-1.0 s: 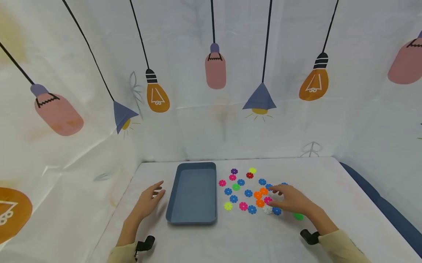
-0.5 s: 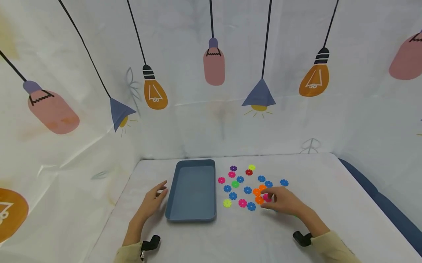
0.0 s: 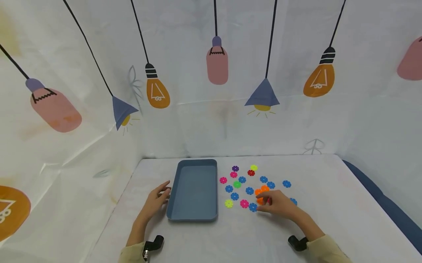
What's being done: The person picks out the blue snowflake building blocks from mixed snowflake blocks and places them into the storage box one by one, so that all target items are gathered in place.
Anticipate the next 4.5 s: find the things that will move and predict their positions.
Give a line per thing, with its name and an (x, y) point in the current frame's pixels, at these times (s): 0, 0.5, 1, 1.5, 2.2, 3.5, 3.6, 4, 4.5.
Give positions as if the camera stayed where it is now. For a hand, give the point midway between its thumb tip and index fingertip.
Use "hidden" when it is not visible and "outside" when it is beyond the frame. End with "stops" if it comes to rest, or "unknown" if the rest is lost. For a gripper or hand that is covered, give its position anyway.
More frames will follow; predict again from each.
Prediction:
blue snowflake block: (253, 207) (253, 207) (253, 207) (253, 207) (246, 208) (208, 186) (206, 185) (196, 180) (187, 174)
right hand: (259, 207) (254, 209) (254, 209) (254, 210) (247, 207) (210, 185) (206, 184) (198, 179) (188, 172)

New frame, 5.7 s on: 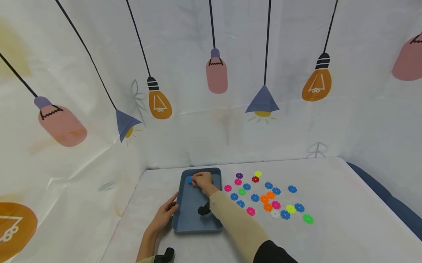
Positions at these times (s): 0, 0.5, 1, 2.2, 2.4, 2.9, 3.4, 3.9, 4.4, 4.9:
right hand: (191, 179) (190, 181) (190, 181) (189, 182) (187, 180) (190, 171) (208, 184) (227, 192) (237, 199) (242, 203)

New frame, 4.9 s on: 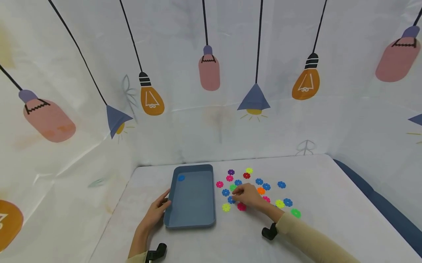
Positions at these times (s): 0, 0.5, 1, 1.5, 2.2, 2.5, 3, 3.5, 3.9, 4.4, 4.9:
blue snowflake block: (231, 199) (232, 200) (232, 200) (232, 199) (228, 199) (224, 201) (216, 201) (209, 204) (202, 202) (195, 198) (187, 190)
right hand: (233, 199) (235, 201) (233, 202) (232, 203) (228, 201) (225, 201) (217, 201) (209, 204) (202, 202) (195, 197) (187, 189)

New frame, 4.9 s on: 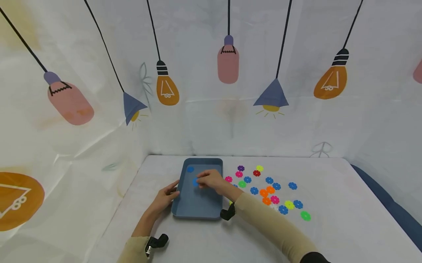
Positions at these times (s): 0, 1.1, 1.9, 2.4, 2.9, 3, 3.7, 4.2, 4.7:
blue snowflake block: (196, 183) (189, 176) stops
right hand: (196, 181) (190, 175) (190, 177) (190, 177) (189, 178) (189, 179) (189, 179) (195, 171) (208, 168)

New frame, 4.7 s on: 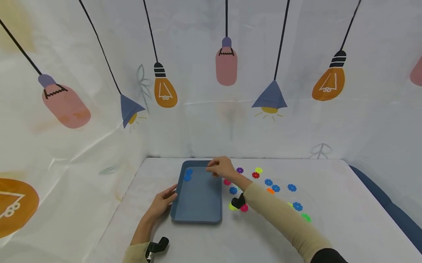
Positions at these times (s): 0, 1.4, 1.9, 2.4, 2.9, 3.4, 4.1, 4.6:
blue snowflake block: (233, 191) (233, 191) (233, 191) (233, 191) (234, 190) (234, 190) (232, 188) (228, 183)
right hand: (207, 170) (237, 187) (237, 190) (235, 193) (234, 194) (235, 194) (233, 189) (230, 183)

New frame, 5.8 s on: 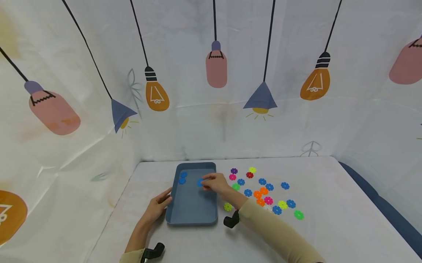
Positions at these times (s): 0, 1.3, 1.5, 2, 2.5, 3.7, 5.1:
blue snowflake block: (200, 183) (187, 186) (186, 186) (186, 186) (184, 186) (181, 188) (180, 188)
right hand: (201, 183) (187, 186) (187, 185) (186, 185) (185, 185) (183, 190) (182, 191)

